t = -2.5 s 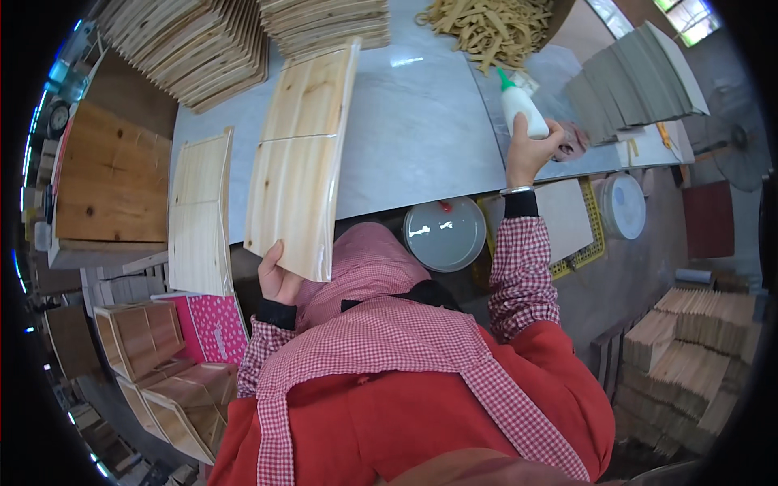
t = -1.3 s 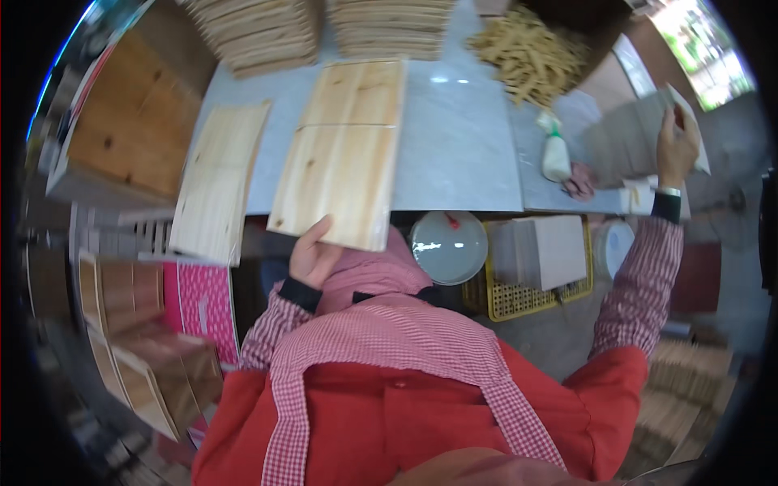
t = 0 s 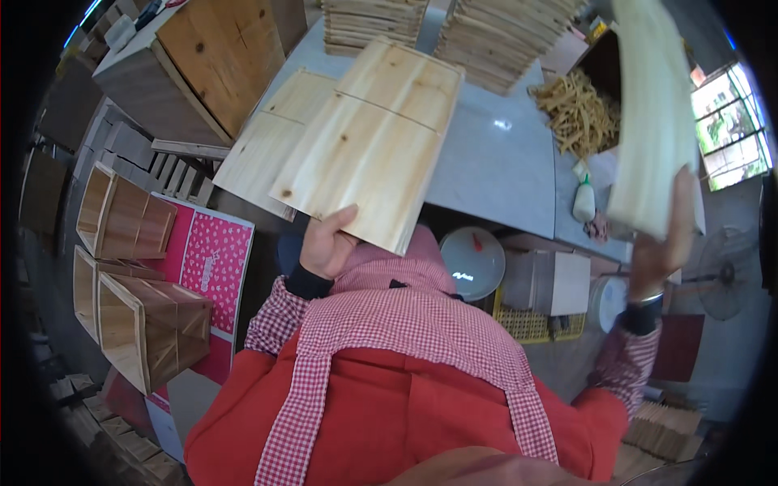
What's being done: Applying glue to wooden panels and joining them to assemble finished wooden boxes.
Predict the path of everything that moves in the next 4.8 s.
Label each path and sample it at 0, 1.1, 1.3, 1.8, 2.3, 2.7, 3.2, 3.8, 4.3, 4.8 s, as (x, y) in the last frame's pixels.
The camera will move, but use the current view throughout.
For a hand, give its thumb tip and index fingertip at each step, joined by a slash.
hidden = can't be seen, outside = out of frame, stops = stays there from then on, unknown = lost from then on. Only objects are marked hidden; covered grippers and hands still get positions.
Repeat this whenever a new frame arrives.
grooved wooden side panel: (371, 140) (384, 128) (407, 132) (393, 129) (414, 140) (425, 105) (427, 112) (404, 132) (399, 136) (423, 153)
grooved wooden side panel: (650, 115) (452, 173) (453, 175) (460, 172) stops
small square wooden board: hidden hidden hidden hidden hidden hidden (584, 104) (513, 87) (485, 86) (505, 99)
left hand: (354, 210)/(353, 182) (386, 201)/(380, 188) (403, 208)/(395, 199) (377, 206)/(364, 184) (399, 216)/(395, 216) (412, 195)/(409, 162) (415, 196)/(412, 169) (401, 203)/(395, 194) (400, 211)/(392, 197) (422, 233)/(416, 220)
right hand: (658, 190)/(679, 165) (439, 249)/(448, 211) (439, 252)/(448, 214) (590, 217)/(597, 210) (482, 49)/(482, 49) (404, 4)/outside (607, 108)/(610, 104) (538, 93)/(542, 84) (505, 84)/(508, 75) (517, 97)/(523, 89)

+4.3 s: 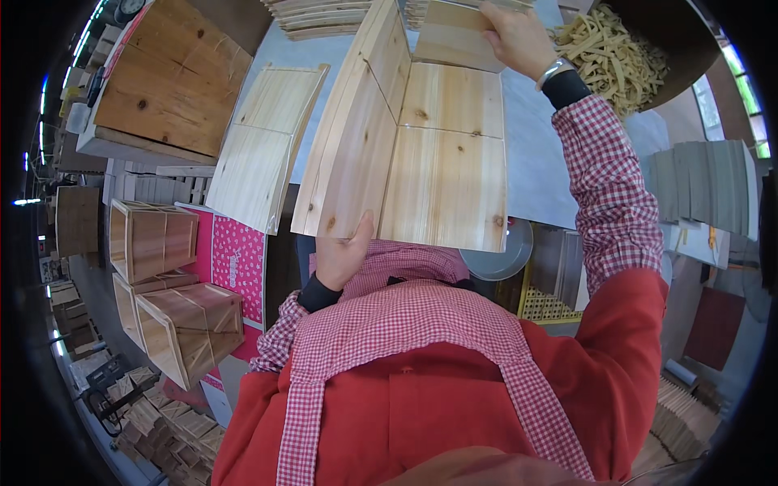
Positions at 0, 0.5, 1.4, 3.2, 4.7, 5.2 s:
grooved wooden side panel: (355, 128) (385, 145) (391, 149) (389, 156) (401, 174) (402, 155)
small square wooden board: (459, 36) (494, 51) (495, 51) hidden hidden (516, 56)
grey square divider board: hidden hidden hidden (673, 350) (561, 440) outside
left hand: (368, 218)/(359, 200) (396, 241)/(389, 225) (393, 260)/(382, 239) (396, 239)/(382, 213) (412, 258)/(400, 230) (404, 259)/(396, 241)
right hand: (487, 29)/(488, 16) (508, 44)/(515, 32) (506, 44)/(511, 24) (662, 380)/(666, 378) (549, 137)/(557, 124) (524, 127)/(540, 113)

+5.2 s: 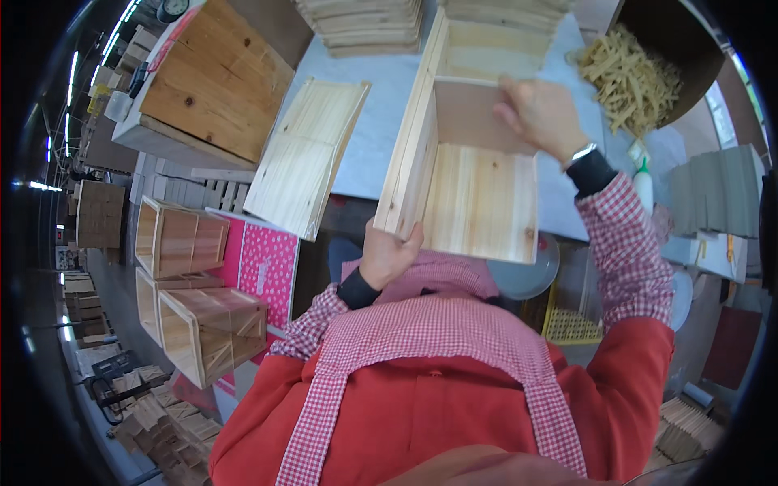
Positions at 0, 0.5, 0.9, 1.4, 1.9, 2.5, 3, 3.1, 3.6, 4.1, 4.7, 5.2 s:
grooved wooden side panel: (411, 140) (413, 139) (413, 139) (413, 139) (413, 139) (413, 139) (382, 141) (377, 147) (374, 151) (382, 154) (395, 170) (395, 170)
grooved wooden side panel: hidden hidden hidden hidden hidden (678, 172) (591, 169) (585, 169) (567, 179) (559, 171) (563, 175) (570, 182)
grey square divider board: (480, 115) hidden hidden (476, 109) (485, 120) (485, 120) (485, 120) (485, 120) (485, 120) (485, 120) (485, 120) (493, 124)
left hand: (418, 224)/(411, 211) (338, 256)/(330, 221) unknown
right hand: (501, 109)/(511, 96) (516, 91)/(521, 63) (550, 81)/(558, 59) (552, 117)/(560, 99) (510, 84)/(568, 7) (672, 259)/(677, 241) (599, 240)/(607, 228) (591, 240)/(597, 228) (573, 250)/(579, 241) (553, 251)/(558, 238) (559, 270)/(568, 232) (597, 129)/(566, 135)

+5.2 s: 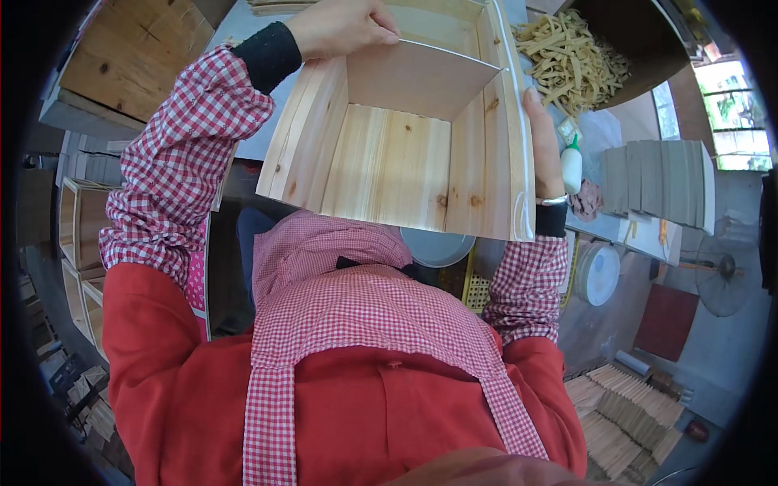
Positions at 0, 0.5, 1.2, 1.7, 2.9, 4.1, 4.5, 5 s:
grooved wooden side panel: (306, 128) (306, 128) (351, 112) (320, 193) stops
grooved wooden side panel: (220, 111) (220, 111) (220, 111) (215, 130) (426, 81) (428, 90) (444, 101) (442, 105)
grooved wooden side panel: (389, 164) (389, 164) (396, 164) (395, 212) stops
grooved wooden side panel: (496, 146) (488, 146) (517, 141) (517, 126) (489, 220) stops
small square wooden board: (438, 22) (438, 22) (443, 17) (448, 5) hidden hidden hidden hidden
grey square divider board: (416, 79) (412, 79) (435, 72) (435, 64) hidden hidden hidden hidden
left hand: (389, 40)/(391, 32) (396, 26)/(398, 21) (342, 103)/(351, 102) (187, 178)/(184, 169) (330, 200)/(287, 105) (309, 160)/(313, 120) (307, 170)/(309, 123) (281, 178)/(286, 132)
right hand: (534, 95)/(497, 96) (523, 96)/(496, 115) (487, 166)/(488, 157) (575, 195)/(572, 182) (524, 189)/(484, 131) (476, 174)/(464, 134) (526, 214)/(549, 180) (532, 208)/(544, 174)

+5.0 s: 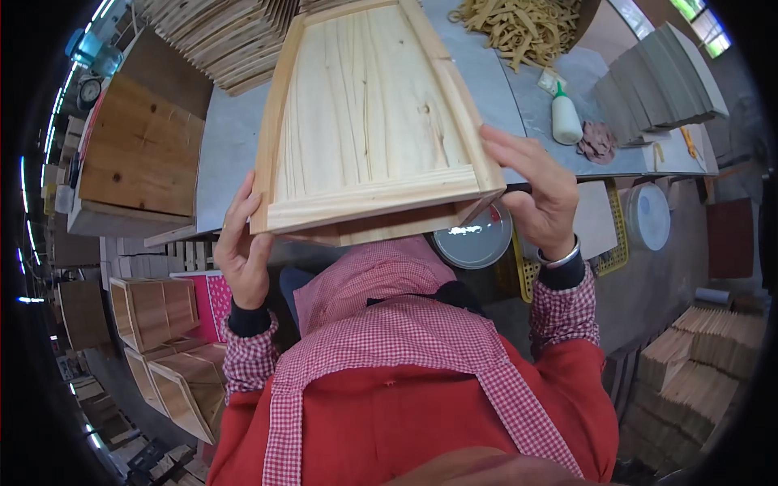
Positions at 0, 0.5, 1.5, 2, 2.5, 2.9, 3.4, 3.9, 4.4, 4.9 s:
grooved wooden side panel: (305, 232) (305, 232) (305, 232) (305, 232) (314, 209) (311, 236) stops
grooved wooden side panel: (368, 115) (371, 114) (371, 114) (371, 114) (411, 139) (359, 132) (355, 103) (322, 116) (379, 112) (377, 112)
grooved wooden side panel: (377, 231) (377, 231) (377, 231) (377, 231) (394, 202) (388, 225) stops
grooved wooden side panel: (468, 203) (468, 203) (468, 203) (468, 203) (500, 172) (470, 209) stops
tan rubber band: hidden hidden (326, 335) (356, 168) (485, 104) (380, 158) (368, 95) (387, 117) (344, 1) (365, 67)
left hand: (268, 229)/(257, 191) (251, 255)/(224, 210) (324, 365)/(308, 353) (276, 253)/(263, 254) (310, 232)/(310, 217) (288, 245)/(294, 230) (495, 209)/(511, 190) (370, 253)/(356, 215) (282, 237)/(273, 207) (268, 247)/(255, 207)
right hand: (502, 172)/(499, 132) (514, 61)/(522, 64) (400, 302)/(390, 298) (566, 186)/(566, 189) (508, 181)/(510, 171) (486, 167)/(493, 148) (478, 28)/(481, 31) (498, 68)/(493, 54) (334, 21)/(342, 14) (514, 11)/(528, 10)

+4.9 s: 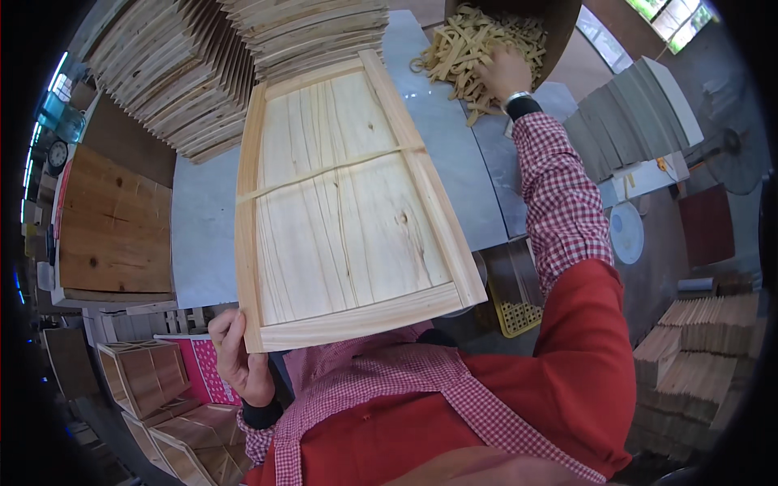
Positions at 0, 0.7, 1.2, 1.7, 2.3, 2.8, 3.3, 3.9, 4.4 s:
grooved wooden side panel: (299, 338) (299, 338) (299, 338) (299, 338) (295, 313) (286, 288) (292, 287) (304, 312) hidden
grooved wooden side panel: (344, 200) (334, 215) (334, 215) (334, 215) (382, 241) (447, 199) (362, 203) (351, 170) (330, 176)
grooved wooden side panel: (369, 315) (369, 315) (369, 315) (369, 315) (368, 304) (374, 277) (368, 280) (378, 300) hidden
grooved wooden side panel: (446, 303) (446, 303) (446, 303) (446, 303) (465, 266) (476, 234) (462, 237) (462, 268) hidden
tan rubber band: (331, 170) (331, 170) (331, 170) (331, 170) hidden hidden hidden (333, 159) (331, 206)
tan rubber band: hidden hidden (285, 356) (332, 292) (434, 224) (490, 185) (436, 219) (373, 259) (366, 337)
left hand: (260, 349)/(241, 315) (232, 334)/(205, 289) (262, 318)/(219, 292) (264, 352)/(251, 355) (302, 331)/(310, 316) (300, 320)/(309, 303) (298, 327)/(306, 307) (279, 147)/(287, 155) (224, 137)/(235, 156)
right hand: (476, 58)/(490, 54) outside (328, 371)/(342, 343) (525, 277)/(537, 276) (480, 277)/(481, 277) (473, 273)/(472, 269) (469, 275)/(462, 267) (401, 113)/(407, 111) (376, 90)/(402, 78)

